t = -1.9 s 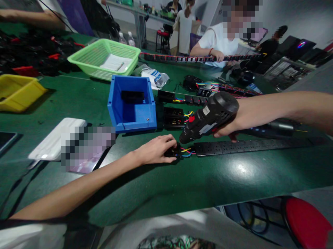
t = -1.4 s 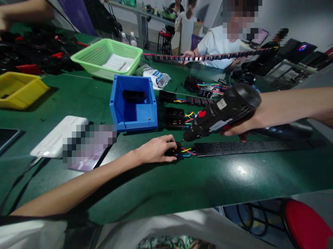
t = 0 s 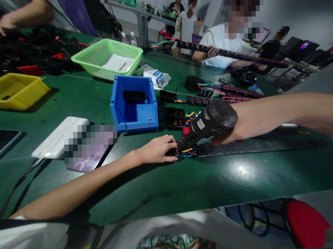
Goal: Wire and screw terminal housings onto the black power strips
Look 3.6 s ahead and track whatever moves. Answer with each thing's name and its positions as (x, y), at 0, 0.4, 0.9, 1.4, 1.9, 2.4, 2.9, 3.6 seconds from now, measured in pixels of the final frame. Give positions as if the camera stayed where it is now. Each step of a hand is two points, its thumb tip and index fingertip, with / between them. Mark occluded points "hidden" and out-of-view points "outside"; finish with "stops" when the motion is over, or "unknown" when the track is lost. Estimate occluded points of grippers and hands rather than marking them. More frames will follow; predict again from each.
black cordless drill: (209, 124) (211, 124) (211, 124) (219, 121) (216, 123) (213, 123) (216, 123) (211, 124)
right hand: (216, 145)/(208, 144) (216, 144)/(211, 144) (217, 144)/(211, 146) (224, 142)/(221, 143) (221, 145)/(221, 145) (217, 145)/(213, 146) (220, 145)/(216, 146) (217, 146)/(216, 148)

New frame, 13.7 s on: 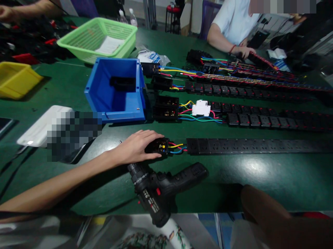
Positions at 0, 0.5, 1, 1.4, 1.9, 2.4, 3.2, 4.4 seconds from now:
black power strip with flat socket face: (245, 147) (248, 147) (250, 147) (251, 146) (260, 136) (262, 135) (259, 131) (259, 131)
black power strip with square socket modules: (241, 93) (241, 93) (241, 93) (241, 93) (241, 93) (241, 93) (241, 93) (252, 95)
left hand: (161, 155)/(165, 137) (161, 155)/(165, 137) (159, 156)/(164, 138) (161, 154)/(165, 136) (169, 142)/(172, 126) (179, 143)/(183, 120) (179, 107)/(181, 98) (181, 90)/(175, 97)

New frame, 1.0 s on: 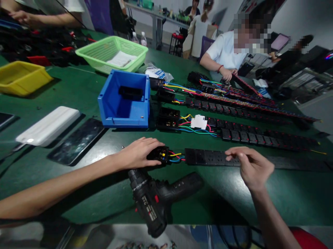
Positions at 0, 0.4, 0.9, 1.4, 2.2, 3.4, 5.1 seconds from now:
black power strip with flat socket face: (240, 159) (242, 159) (249, 151) (250, 150) (248, 147) stops
black power strip with square socket modules: (234, 111) (234, 111) (234, 111) (234, 111) (234, 111) (241, 116) (243, 118)
left hand: (161, 163)/(166, 146) (162, 162)/(167, 145) (170, 150)/(174, 135) (179, 152)/(184, 131) (181, 120)/(182, 112) (183, 105)/(177, 110) (186, 106)/(182, 104)
right hand: (240, 155)/(235, 154) (247, 149)/(254, 143) (249, 142)/(258, 135) unknown

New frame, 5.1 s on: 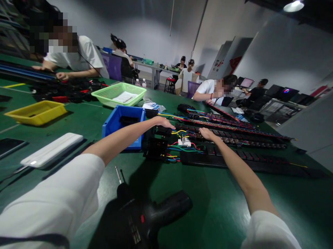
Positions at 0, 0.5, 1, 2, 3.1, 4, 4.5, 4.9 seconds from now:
black power strip with square socket modules: (221, 138) (221, 139) (221, 139) (228, 134) (224, 131) (221, 178) (220, 180) (224, 181)
left hand: (174, 130)/(171, 128) (174, 131)/(170, 130) (176, 132)/(175, 130) (193, 133)/(192, 126) (173, 132)/(186, 120) (156, 171)/(168, 165) (164, 174)/(174, 168) (168, 180)/(177, 167)

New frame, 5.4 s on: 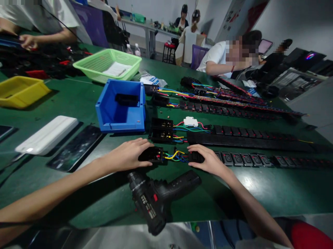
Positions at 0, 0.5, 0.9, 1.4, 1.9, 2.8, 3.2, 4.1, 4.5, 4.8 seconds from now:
black power strip with square socket modules: (235, 160) (232, 156) (230, 155) (232, 156) (230, 155) (230, 154) (230, 155) (229, 158) (229, 159) (231, 161)
small metal screw: (169, 117) (169, 117) (169, 117) (169, 117) (169, 117) (169, 117) (169, 117) (162, 114) (159, 113) (172, 96)
right hand: (190, 164)/(189, 153) (191, 165)/(190, 153) (193, 156)/(189, 152) (189, 150)/(186, 149) (188, 152)/(187, 151) (188, 151)/(187, 150) (189, 151)/(187, 150) (166, 118)/(164, 113) (160, 114)/(158, 113) (171, 101)/(171, 98)

